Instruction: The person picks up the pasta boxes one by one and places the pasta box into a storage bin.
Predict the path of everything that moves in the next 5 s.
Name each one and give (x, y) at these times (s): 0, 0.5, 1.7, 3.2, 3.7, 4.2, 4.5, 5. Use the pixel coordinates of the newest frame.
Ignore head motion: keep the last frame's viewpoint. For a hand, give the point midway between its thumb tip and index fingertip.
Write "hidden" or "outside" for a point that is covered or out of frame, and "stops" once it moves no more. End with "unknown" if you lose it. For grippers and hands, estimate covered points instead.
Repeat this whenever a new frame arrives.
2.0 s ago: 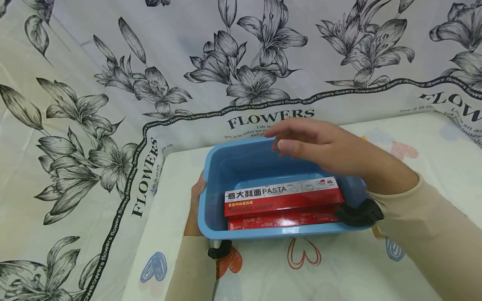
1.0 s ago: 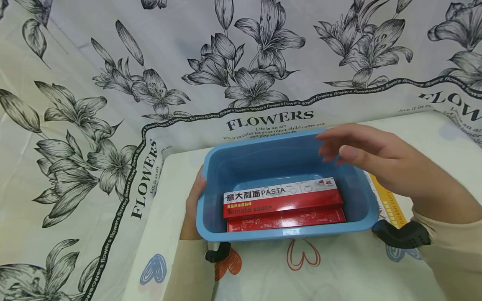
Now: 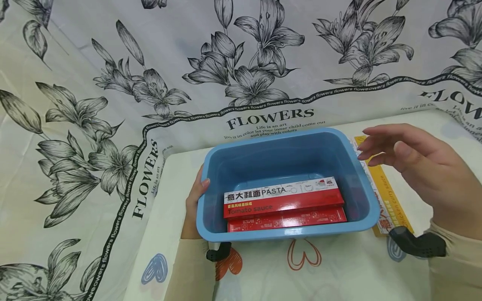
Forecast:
right hand: (372, 141) (381, 143) (387, 138) (377, 156) (379, 160) (376, 159) (371, 164) (369, 168)

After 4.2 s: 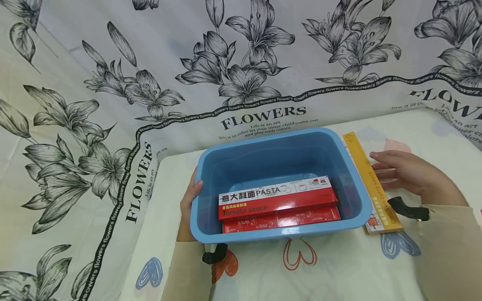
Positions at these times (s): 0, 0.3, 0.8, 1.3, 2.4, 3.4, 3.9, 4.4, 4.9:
yellow and white pasta box: (367, 181) (366, 181) (366, 181) (367, 181) (370, 174) (376, 158) (379, 155) (382, 153) (385, 152)
right hand: (368, 156) (364, 161) (362, 164) (363, 164) (370, 157) (375, 139) (381, 136) (386, 133) (389, 132)

